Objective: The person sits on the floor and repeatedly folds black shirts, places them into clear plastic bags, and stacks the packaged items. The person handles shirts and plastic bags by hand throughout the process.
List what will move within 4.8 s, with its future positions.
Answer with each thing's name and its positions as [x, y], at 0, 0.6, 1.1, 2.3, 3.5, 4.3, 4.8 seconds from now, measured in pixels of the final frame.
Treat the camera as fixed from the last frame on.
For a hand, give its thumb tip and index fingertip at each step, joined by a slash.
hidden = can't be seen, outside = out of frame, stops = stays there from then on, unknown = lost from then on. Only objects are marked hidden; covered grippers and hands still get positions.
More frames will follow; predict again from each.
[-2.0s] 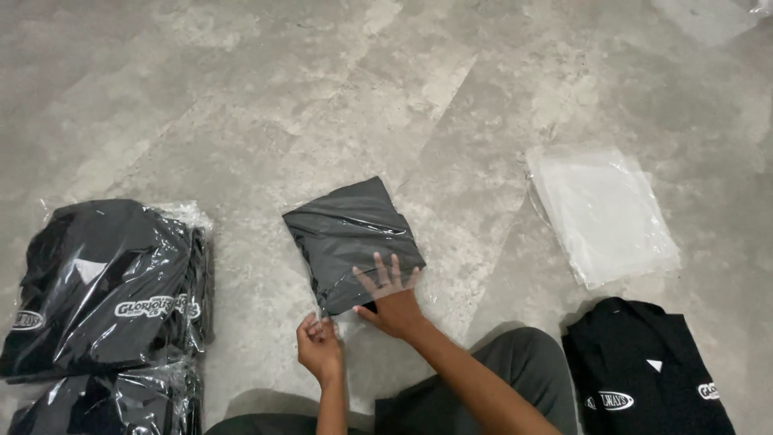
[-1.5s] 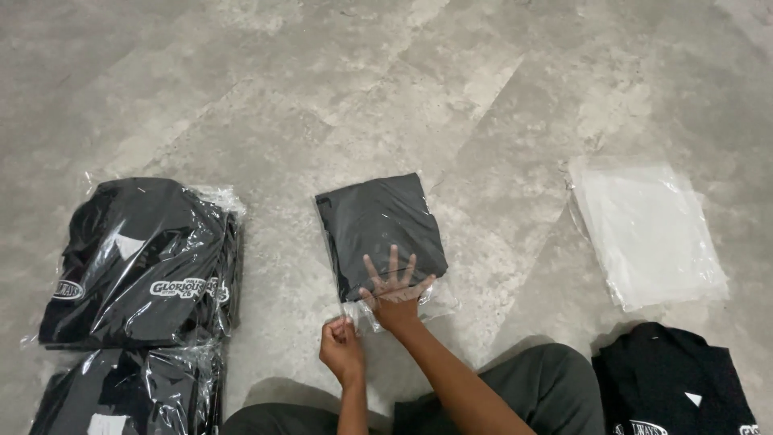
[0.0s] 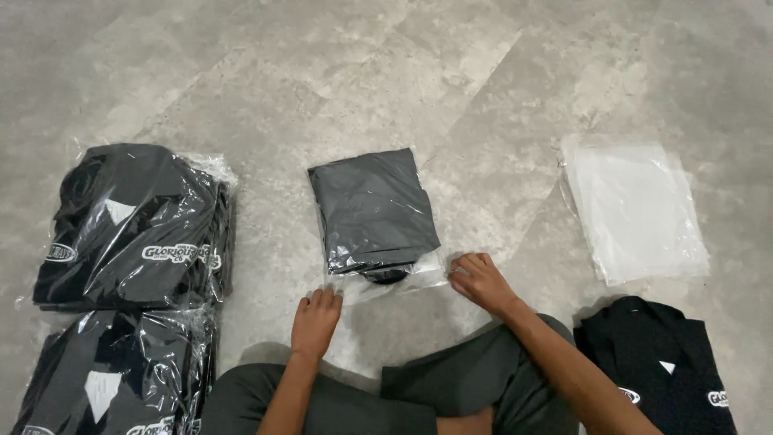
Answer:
left hand: [326, 311]/[336, 298] [329, 306]/[333, 304] [335, 309]/[337, 303] [333, 294]/[336, 293] [321, 283]/[311, 281] [396, 269]/[388, 229] [397, 265]/[389, 226]
right hand: [451, 279]/[451, 278] [451, 280]/[458, 284] [453, 282]/[458, 283] [444, 260]/[442, 262] [462, 246]/[462, 247] [398, 266]/[389, 229] [398, 259]/[389, 223]

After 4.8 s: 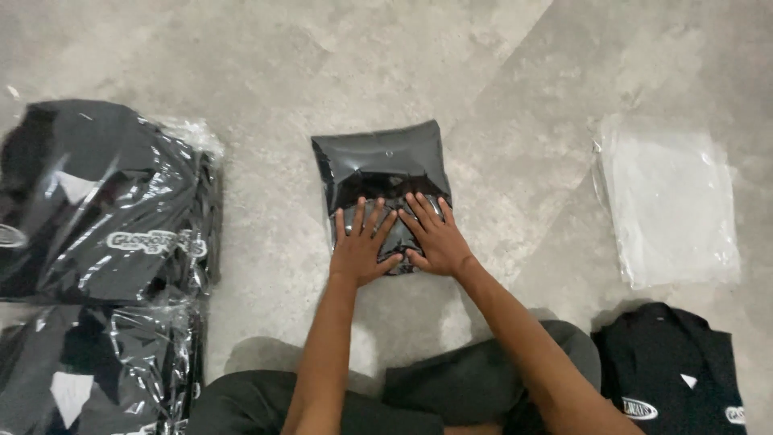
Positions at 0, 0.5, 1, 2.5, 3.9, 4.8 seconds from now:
black shirt in clear plastic bag: [383, 196] [383, 190] [396, 162] [408, 263] [414, 275] [412, 290]
left hand: [402, 254]/[396, 210] [423, 270]/[426, 267] [413, 246]/[415, 232] [394, 245]/[387, 213] [373, 200]/[365, 206] [355, 274]/[345, 274]
right hand: [404, 248]/[397, 208] [435, 174]/[456, 155] [444, 183]/[449, 164] [419, 249]/[423, 214] [446, 196]/[443, 191] [457, 266]/[469, 265]

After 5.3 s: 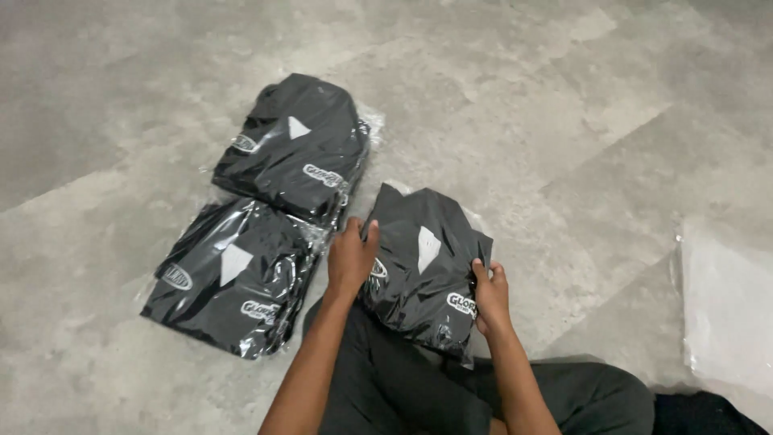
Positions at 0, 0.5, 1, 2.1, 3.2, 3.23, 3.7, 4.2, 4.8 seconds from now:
black shirt in clear plastic bag: [423, 268] [81, 309] [85, 288] [85, 259] [467, 249] stops
folded black collared shirt: [707, 416] [707, 416] [707, 416] [707, 416] [707, 416] [707, 416] outside outside outside
left hand: [374, 225]/[364, 232] [155, 237]/[158, 243] [180, 239]/[182, 244] [230, 225]/[228, 196] [622, 422]/[639, 411] outside/[656, 432] outside outside outside/[625, 406]
right hand: [476, 261]/[482, 263] [287, 263]/[317, 259] [283, 270]/[324, 253] [240, 273]/[252, 227] [618, 410]/[629, 382] [635, 430]/[646, 401] outside outside outside

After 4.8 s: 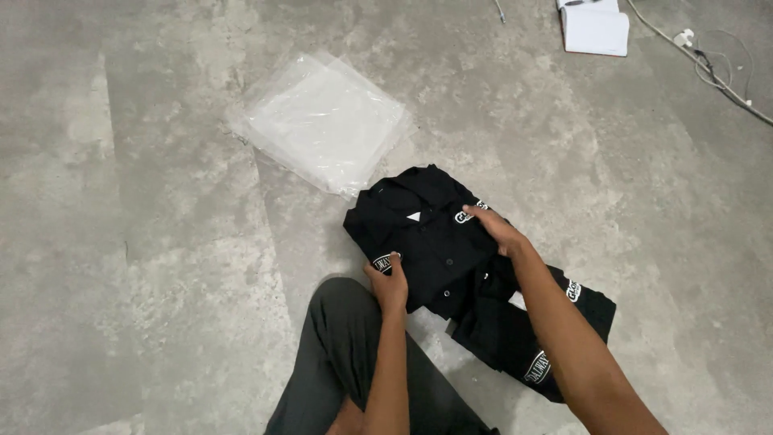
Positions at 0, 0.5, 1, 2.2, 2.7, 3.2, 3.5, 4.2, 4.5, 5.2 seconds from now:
folded black collared shirt: [425, 238] [406, 236] [189, 334] [187, 372] stops
clear plastic bag: [321, 121] [321, 121] [321, 121] [321, 121] [320, 121] [303, 163] [296, 189] [247, 222] [218, 297] [169, 427]
left hand: [395, 250]/[375, 258] [365, 250]/[345, 253] [175, 360]/[156, 362] [270, 285]/[273, 273] [317, 236]/[313, 229] [280, 216]/[297, 216] [277, 240]/[278, 242] [216, 287]/[218, 287] [153, 347]/[159, 341] outside
right hand: [461, 209]/[462, 216] [435, 197]/[443, 184] [212, 279]/[215, 249] [330, 193]/[324, 177] [333, 189]/[330, 175] [293, 212]/[283, 209] [334, 176]/[334, 157] [341, 182]/[340, 164] [301, 198]/[298, 178] [169, 293]/[178, 277]

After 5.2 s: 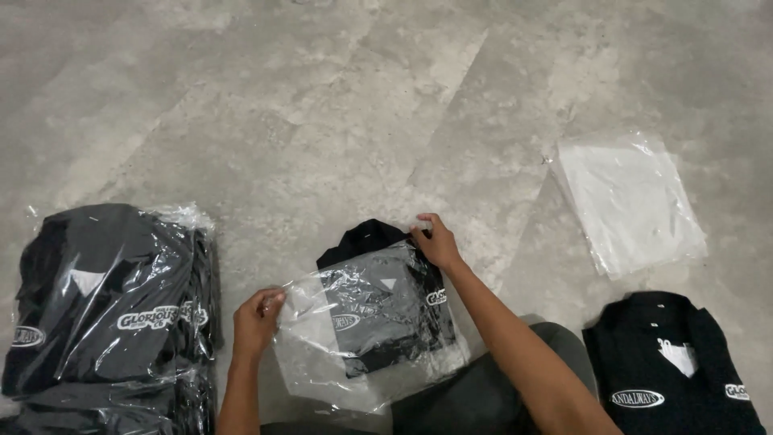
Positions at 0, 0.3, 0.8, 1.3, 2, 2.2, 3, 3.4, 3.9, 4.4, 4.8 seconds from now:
folded black collared shirt: [386, 298] [386, 298] [386, 298] [386, 298] [391, 296] [420, 275] [460, 236] stops
clear plastic bag: [368, 326] [363, 326] [348, 323] [346, 321] [321, 320] [314, 326] [322, 333] [318, 292] [309, 265] [320, 303] [305, 318]
left hand: [282, 296]/[285, 292] [279, 297]/[283, 293] [256, 292]/[246, 283] [377, 322]/[368, 295] [371, 320]/[352, 286] [376, 322]/[347, 287] [361, 318]/[348, 295] [352, 305]/[352, 321] [306, 269]/[313, 252] [206, 313]/[201, 306] [353, 301]/[352, 286]
right hand: [412, 227]/[417, 219] [414, 222]/[413, 223] [480, 218]/[481, 218] [496, 246]/[500, 236] [411, 271]/[414, 263] [442, 257]/[446, 256] [386, 281]/[396, 275] [348, 242]/[349, 232] [368, 329]/[365, 336] [393, 346]/[386, 352] [385, 352]/[372, 357]

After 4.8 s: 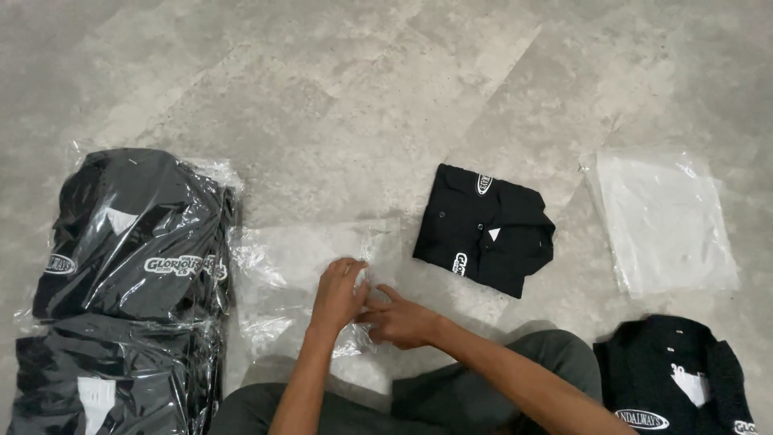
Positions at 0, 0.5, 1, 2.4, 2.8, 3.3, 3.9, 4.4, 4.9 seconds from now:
folded black collared shirt: [483, 231] [483, 231] [475, 240] [477, 230] [472, 233] [464, 223] [485, 235] [479, 257] [442, 262]
clear plastic bag: [318, 288] [319, 274] [316, 271] [314, 273] [318, 272] [316, 275] [327, 253] [338, 234] [333, 217]
left hand: [365, 279]/[366, 265] [364, 282]/[365, 254] [365, 277]/[363, 257] [364, 280]/[362, 258] [363, 279]/[363, 258] [364, 278]/[363, 257] [376, 281]/[372, 254] [383, 277]/[379, 265] [370, 250]/[372, 249]
right hand: [389, 333]/[376, 336] [442, 271]/[423, 252] [484, 234]/[495, 183] [490, 257]/[474, 235] [489, 258]/[471, 235] [483, 243]/[465, 217] [478, 250]/[490, 221] [467, 271]/[484, 213] [456, 285]/[457, 231]

